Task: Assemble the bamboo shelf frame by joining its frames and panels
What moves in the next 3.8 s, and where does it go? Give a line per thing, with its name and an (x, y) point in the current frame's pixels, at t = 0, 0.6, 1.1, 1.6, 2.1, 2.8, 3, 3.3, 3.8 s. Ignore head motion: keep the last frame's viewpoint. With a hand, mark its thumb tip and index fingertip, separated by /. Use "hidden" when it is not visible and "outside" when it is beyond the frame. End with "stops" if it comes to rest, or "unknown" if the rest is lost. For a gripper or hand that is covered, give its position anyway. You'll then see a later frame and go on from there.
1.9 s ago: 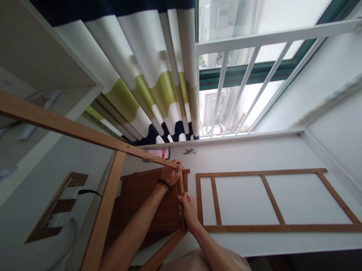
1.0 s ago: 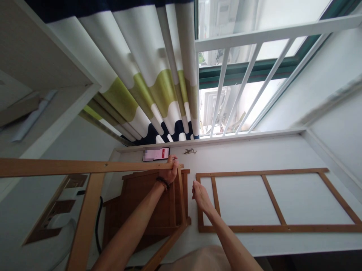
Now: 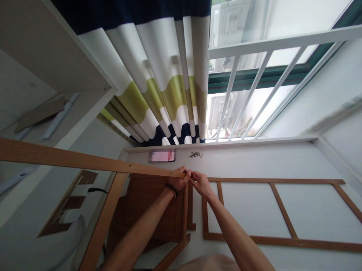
bamboo ladder-style side frame: (110, 205) (104, 203) (106, 202) (106, 202) (106, 203) (115, 203) (115, 203) (122, 205) (121, 212)
left hand: (190, 171)/(187, 175) (189, 167)/(187, 175) (189, 167)/(188, 174) (189, 167)/(187, 174) (190, 167)/(188, 173) (193, 168)/(193, 173) (193, 170)/(195, 172) (187, 178)/(194, 169) (190, 179)/(193, 169)
right hand: (190, 179)/(190, 180) (202, 172)/(198, 176) (198, 178)/(194, 177) (198, 173)/(195, 174) (192, 172)/(192, 172) (194, 171)/(193, 171) (195, 171)/(193, 171) (200, 168)/(195, 170) (198, 171)/(194, 173)

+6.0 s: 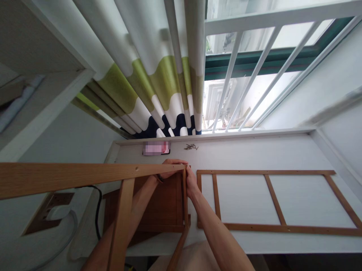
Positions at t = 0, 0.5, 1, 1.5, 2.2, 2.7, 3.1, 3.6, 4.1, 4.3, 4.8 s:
small metal hex key: hidden hidden hidden (195, 147) (192, 146) (191, 146) (192, 147) (194, 158) (193, 167) stops
right hand: (187, 165)/(180, 164) (188, 164)/(177, 165) (188, 167)/(180, 166) (195, 156)/(194, 157) (196, 144)/(195, 145) (190, 147)/(193, 147) (195, 146)/(195, 146) (197, 161)/(198, 163) (196, 168)/(196, 170) stops

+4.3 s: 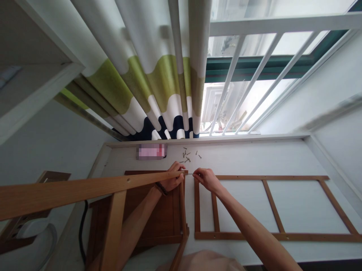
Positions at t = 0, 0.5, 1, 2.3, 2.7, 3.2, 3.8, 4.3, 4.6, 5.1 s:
bamboo ladder-style side frame: (117, 215) (118, 214) (117, 215) (124, 215) (123, 215) (124, 216) (130, 217) (129, 216) (128, 216) (126, 216)
right hand: (193, 175)/(193, 177) (194, 173)/(194, 175) (195, 174)/(195, 176) (192, 170)/(191, 171) (194, 175)/(189, 174) (196, 170)/(192, 171) (200, 174)/(194, 171) (198, 173)/(193, 171) (199, 170)/(197, 170) (198, 170)/(196, 175)

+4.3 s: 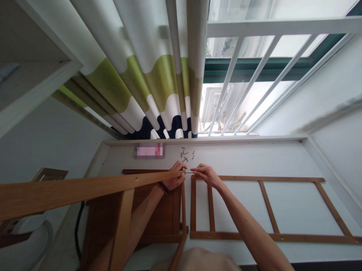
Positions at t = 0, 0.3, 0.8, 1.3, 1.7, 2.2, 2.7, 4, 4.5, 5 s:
bamboo ladder-style side frame: (125, 215) (122, 214) (120, 215) (122, 215) (127, 216) (125, 218) (126, 220) (119, 221) stops

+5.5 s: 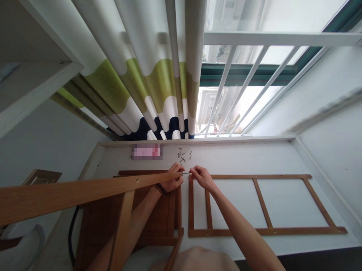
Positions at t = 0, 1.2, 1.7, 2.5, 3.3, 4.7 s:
bamboo ladder-style side frame: (126, 215) (139, 206) (139, 206) (139, 206) (153, 184) (150, 187)
bamboo shelf panel: (147, 212) (147, 210) (141, 209) (149, 205) stops
left hand: (180, 177)/(185, 174) (148, 217)/(146, 233) (161, 194)/(159, 182) (145, 185)/(147, 184) (179, 179)/(178, 169) (179, 179)/(178, 170)
right hand: (191, 169)/(190, 173) (190, 172)/(189, 181) (189, 172)/(189, 181) (189, 166)/(189, 175) (187, 164)/(189, 174) (189, 173)/(187, 172)

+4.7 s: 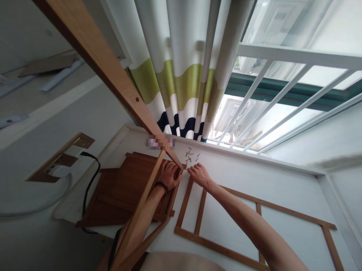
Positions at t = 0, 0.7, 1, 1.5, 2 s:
bamboo ladder-style side frame: (154, 172) (162, 175) stops

